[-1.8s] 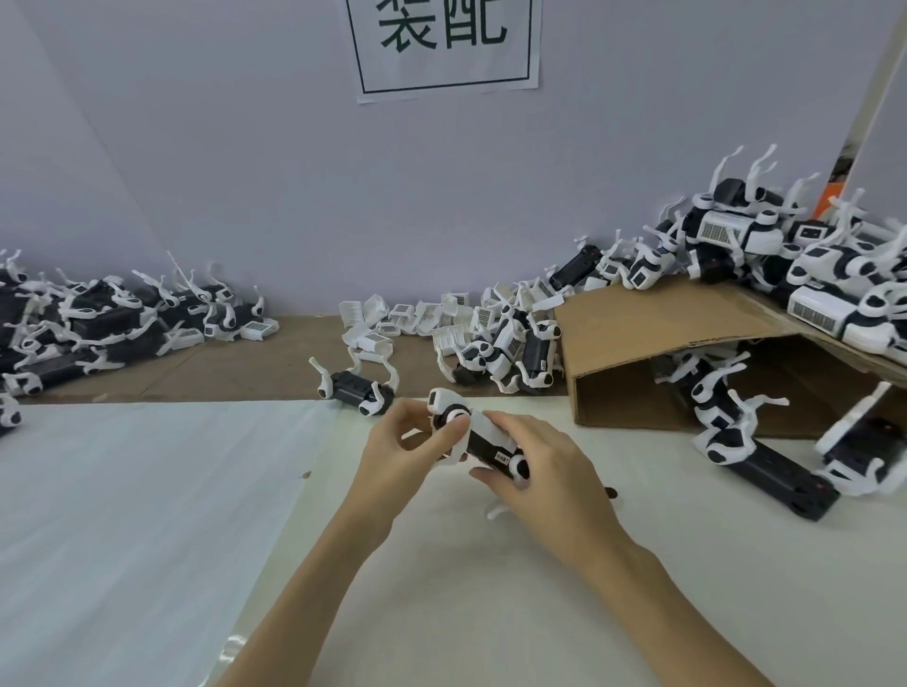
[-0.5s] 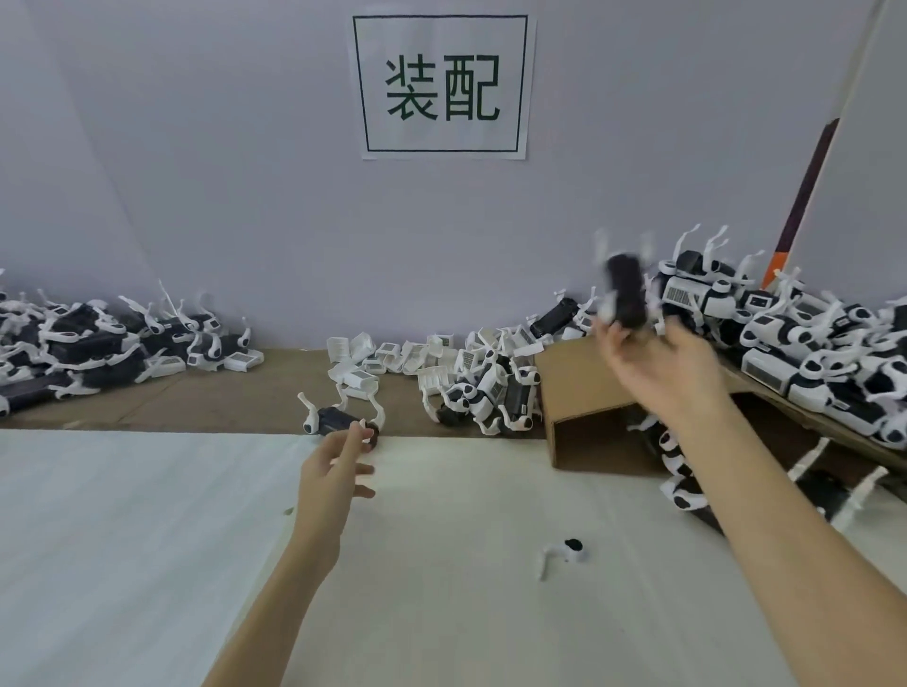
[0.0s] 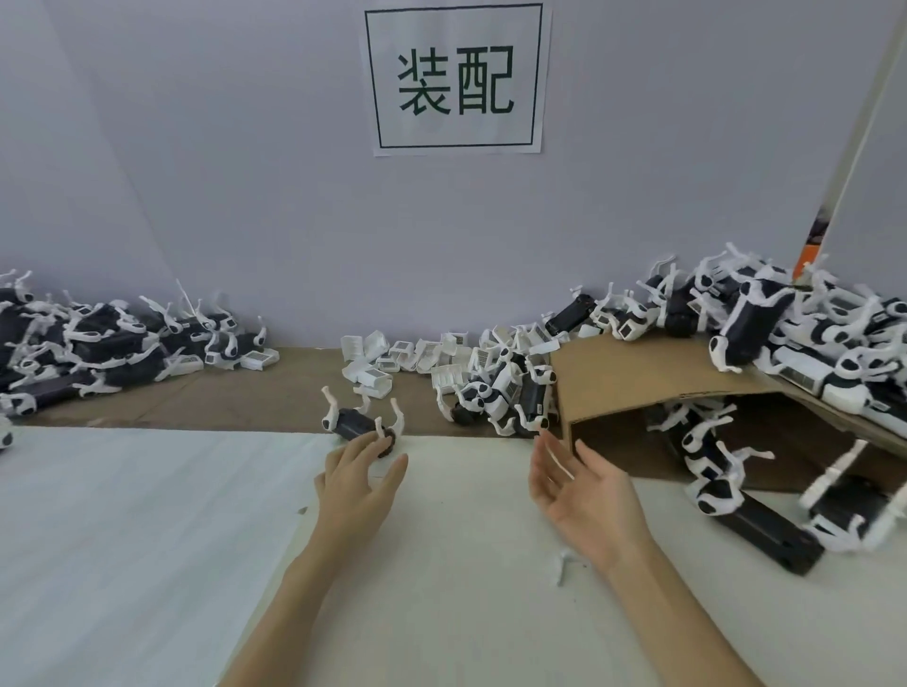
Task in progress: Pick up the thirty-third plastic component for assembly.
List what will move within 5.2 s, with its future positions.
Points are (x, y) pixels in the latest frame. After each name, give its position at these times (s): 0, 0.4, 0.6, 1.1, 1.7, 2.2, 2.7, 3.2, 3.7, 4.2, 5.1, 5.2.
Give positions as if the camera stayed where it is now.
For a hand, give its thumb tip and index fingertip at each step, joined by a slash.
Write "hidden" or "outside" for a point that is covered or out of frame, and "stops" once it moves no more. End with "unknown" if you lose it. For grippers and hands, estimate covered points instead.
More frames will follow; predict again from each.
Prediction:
black and white robot dog toy: (360, 424) (414, 451) (456, 458) (457, 474) (475, 464) (486, 475) (473, 466) (480, 473) (476, 476) (459, 483) (358, 467) (352, 465)
left hand: (400, 455)/(393, 434) (442, 456)/(396, 434) (430, 444)/(401, 438) (444, 452)/(429, 440) (444, 483)/(453, 421) (467, 448)/(467, 466) (452, 441)/(461, 480) (428, 440)/(456, 462) (437, 435)/(461, 434) (452, 455)/(448, 429) (294, 446)/(327, 461) (289, 447)/(322, 457)
right hand: (564, 441)/(534, 434) (522, 451)/(498, 453) (503, 457)/(493, 460) (486, 460)/(471, 472) (516, 470)/(491, 454) (505, 456)/(501, 437) (495, 446)/(495, 423) (458, 493)/(467, 461) (485, 497)/(478, 447) (463, 516)/(486, 438) (413, 414)/(391, 429) (391, 407)/(377, 405)

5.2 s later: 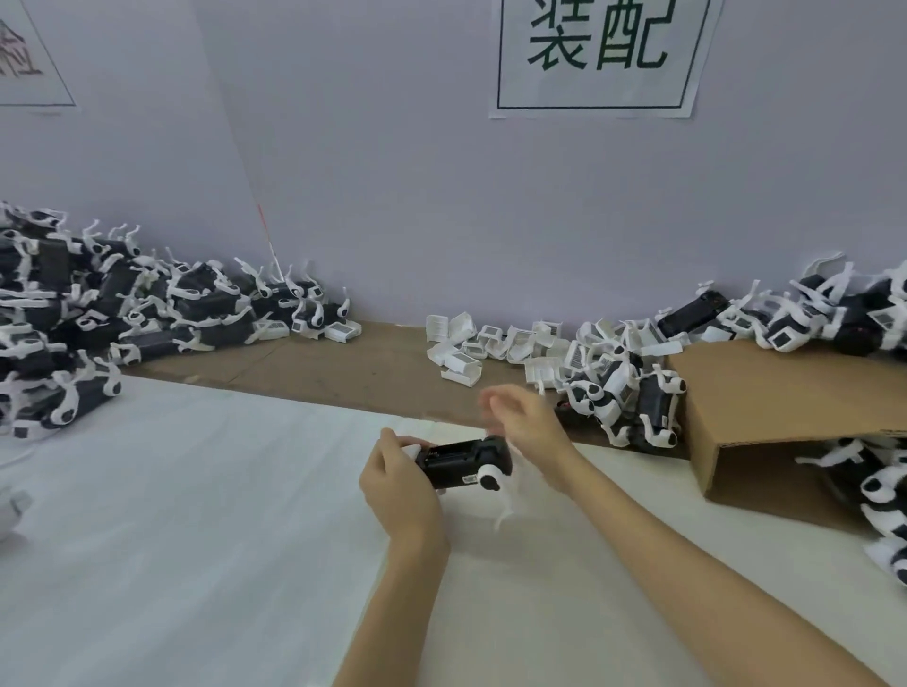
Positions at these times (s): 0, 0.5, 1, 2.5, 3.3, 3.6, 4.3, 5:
black and white robot dog toy: (461, 463) (489, 476) (504, 482) (608, 522) (610, 512) (622, 538) (613, 524) (627, 530)
white plastic cover: (459, 377) (467, 387) (618, 461) (627, 514) (651, 542) (660, 554) (639, 539) (658, 546)
left hand: (392, 435)/(428, 450) (421, 431)/(450, 455) (442, 442)/(467, 462) (580, 446)/(576, 450) (639, 488)/(603, 473) (622, 550)/(632, 480) (621, 542)/(619, 481) (624, 510)/(615, 477)
right hand: (495, 400)/(479, 396) (474, 398)/(470, 385) (631, 470)/(629, 469) (603, 546)/(608, 479) (610, 540)/(615, 471) (630, 546)/(618, 535) (626, 548)/(624, 511) (626, 558)/(633, 519)

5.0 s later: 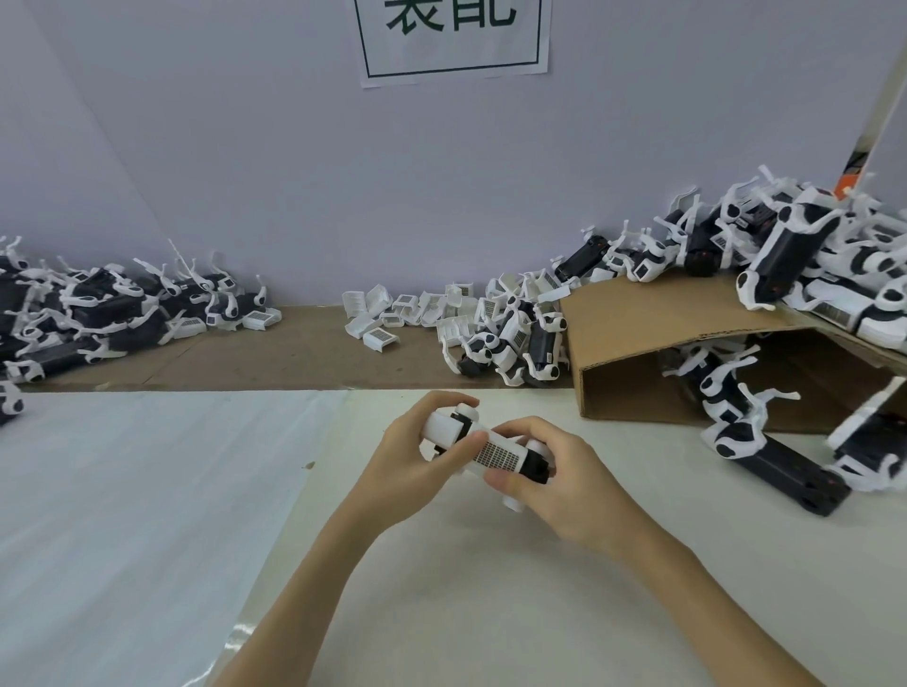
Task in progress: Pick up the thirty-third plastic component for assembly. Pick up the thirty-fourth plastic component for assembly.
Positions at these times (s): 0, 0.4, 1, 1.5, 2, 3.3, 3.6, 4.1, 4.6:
black and white robot dog toy: (486, 448) (471, 436) (472, 435) (770, 138) hidden hidden hidden hidden hidden
white plastic cover: (497, 453) (481, 432) hidden hidden hidden hidden hidden hidden hidden
black and white robot dog toy: hidden hidden hidden hidden hidden hidden hidden (355, 355) (377, 353)
black and white robot dog toy: hidden hidden hidden hidden hidden (66, 362) (168, 358) (297, 368) (305, 380)
left hand: (482, 432)/(477, 406) (456, 407)/(446, 427) (401, 372)/(440, 406) (394, 381)/(428, 410) (349, 400)/(353, 413) (95, 401)/(83, 358) (204, 404)/(208, 360) (346, 389)/(345, 346) (365, 378)/(360, 370)
right hand: (484, 470)/(490, 438) (482, 460)/(486, 428) (504, 419)/(495, 465) (623, 255)/(582, 269) (399, 359)/(377, 364) (321, 347)/(296, 350) (329, 344)/(307, 345) (417, 391)/(399, 381) (483, 417)/(461, 417)

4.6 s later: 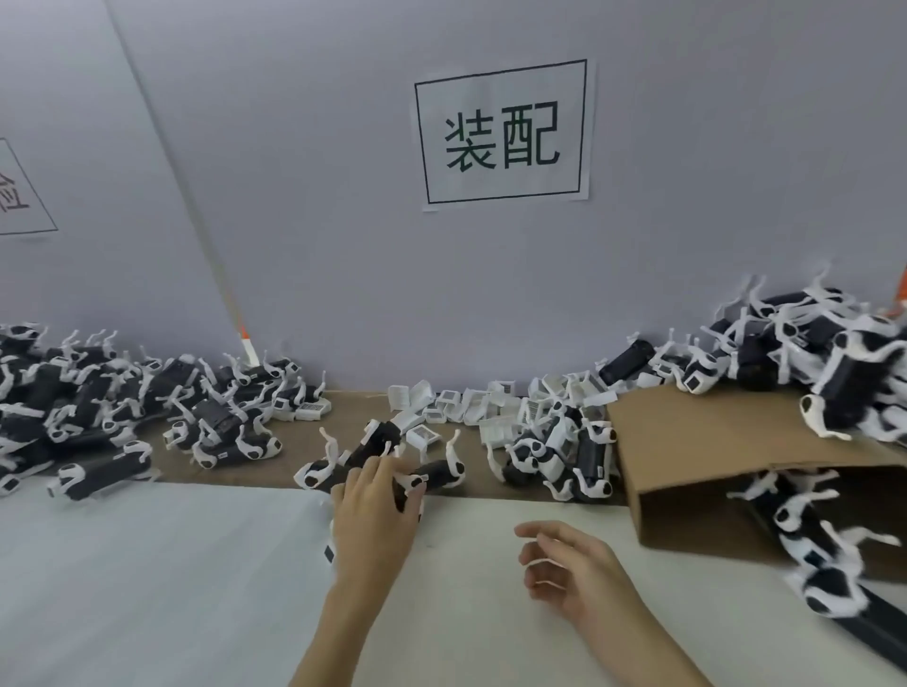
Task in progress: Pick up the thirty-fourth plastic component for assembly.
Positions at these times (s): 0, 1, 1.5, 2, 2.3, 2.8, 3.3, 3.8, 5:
black and white robot dog toy: hidden (458, 490) (525, 503) (530, 527) (540, 524) (541, 545) (547, 526) (553, 529) (535, 539)
black and white robot dog toy: (431, 473) (505, 520) stops
black and white robot dog toy: (372, 519) (409, 590) stops
black and white robot dog toy: (349, 459) (352, 492) (353, 509) stops
left hand: (413, 488)/(409, 480) (411, 477)/(420, 485) (475, 479)/(459, 442) (512, 505)/(512, 505) (519, 537)/(507, 478) (516, 511)/(529, 526) (536, 533)/(528, 495) (523, 521)/(559, 543) (535, 526)/(517, 487)
right hand: (536, 542)/(512, 541) (512, 531)/(506, 501) (568, 505)/(550, 502) (570, 520)/(549, 535) (570, 549)/(564, 510) (594, 526)/(566, 532) (588, 531)/(569, 515) (602, 531)/(551, 502) (556, 570)/(562, 497)

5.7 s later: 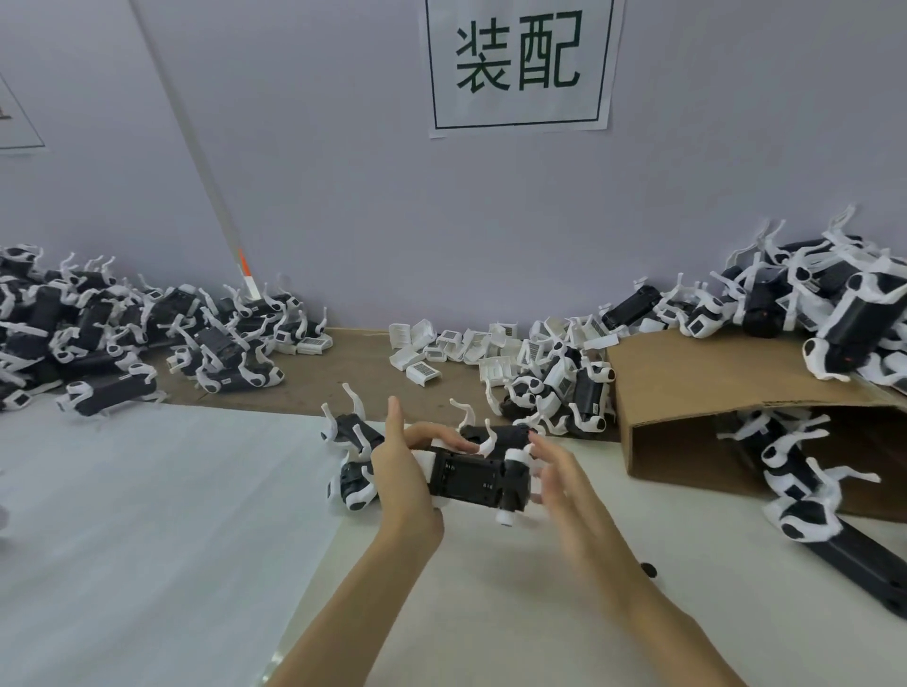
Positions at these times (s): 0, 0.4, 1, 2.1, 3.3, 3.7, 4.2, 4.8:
black and white robot dog toy: (472, 477) (482, 487) (461, 465) (492, 484) (528, 502) (528, 479) (527, 477) (534, 482)
white plastic cover: hidden hidden (472, 351) (515, 465) (537, 501) (530, 489) (534, 485) (540, 495)
left hand: (401, 400)/(458, 452) (419, 402)/(473, 457) (399, 406)/(443, 448) (451, 414)/(480, 457) (527, 466)/(527, 437) (528, 498)/(523, 451) (530, 488)/(531, 455) (539, 499)/(525, 446)
right hand: (549, 463)/(528, 430) (500, 402)/(464, 428) (466, 392)/(476, 368) (528, 482)/(532, 450) (538, 503)/(532, 490) (529, 504)/(535, 460) (536, 491)/(534, 461) (523, 519)/(532, 493)

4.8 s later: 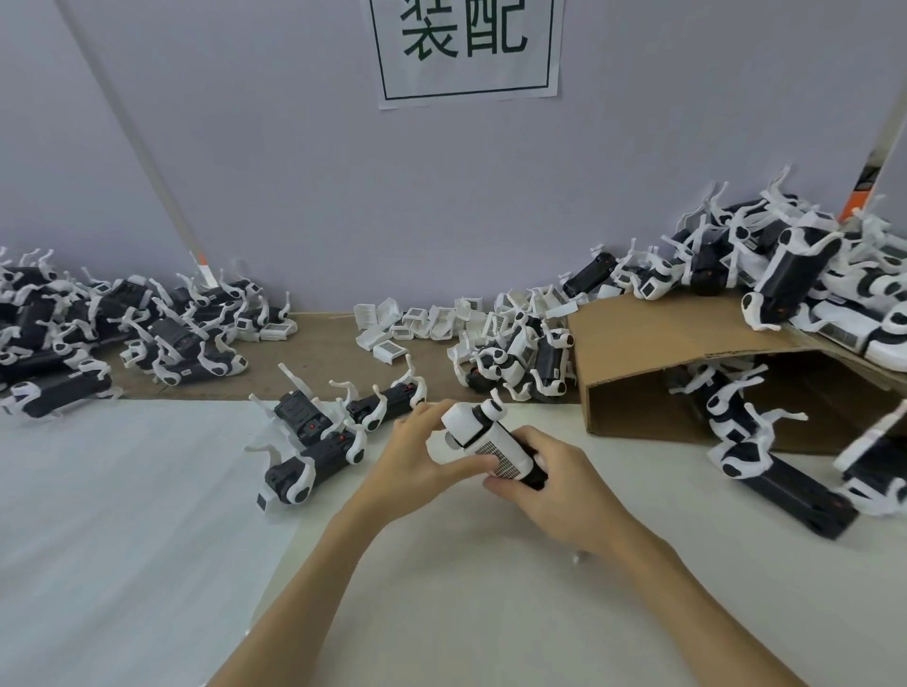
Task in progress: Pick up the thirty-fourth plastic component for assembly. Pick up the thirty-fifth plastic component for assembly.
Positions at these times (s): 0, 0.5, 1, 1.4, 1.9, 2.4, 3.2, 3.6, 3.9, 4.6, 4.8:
black and white robot dog toy: (495, 445) (487, 446) (480, 432) (501, 436) (531, 433) (506, 438) (454, 456) (467, 433) (695, 191) hidden hidden
white plastic cover: (500, 456) (501, 451) (491, 435) (510, 436) (513, 434) (516, 431) (444, 454) (457, 426) hidden hidden hidden
left hand: (499, 459)/(485, 411) (500, 450)/(487, 419) (485, 400)/(475, 429) (488, 428)/(477, 420) (511, 405)/(491, 424) (473, 389)/(477, 417) (400, 379)/(440, 419) (390, 376)/(445, 396) (396, 383)/(439, 405) (407, 417)/(389, 422) (400, 442)/(389, 438)
right hand: (486, 480)/(494, 455) (485, 459)/(496, 461) (480, 468)/(496, 410) (496, 463)/(505, 412) (511, 452)/(506, 404) (499, 454)/(506, 395) (467, 501)/(480, 432) (478, 432)/(496, 435) (735, 209)/(627, 241) (508, 412)/(480, 425) (507, 415)/(481, 423)

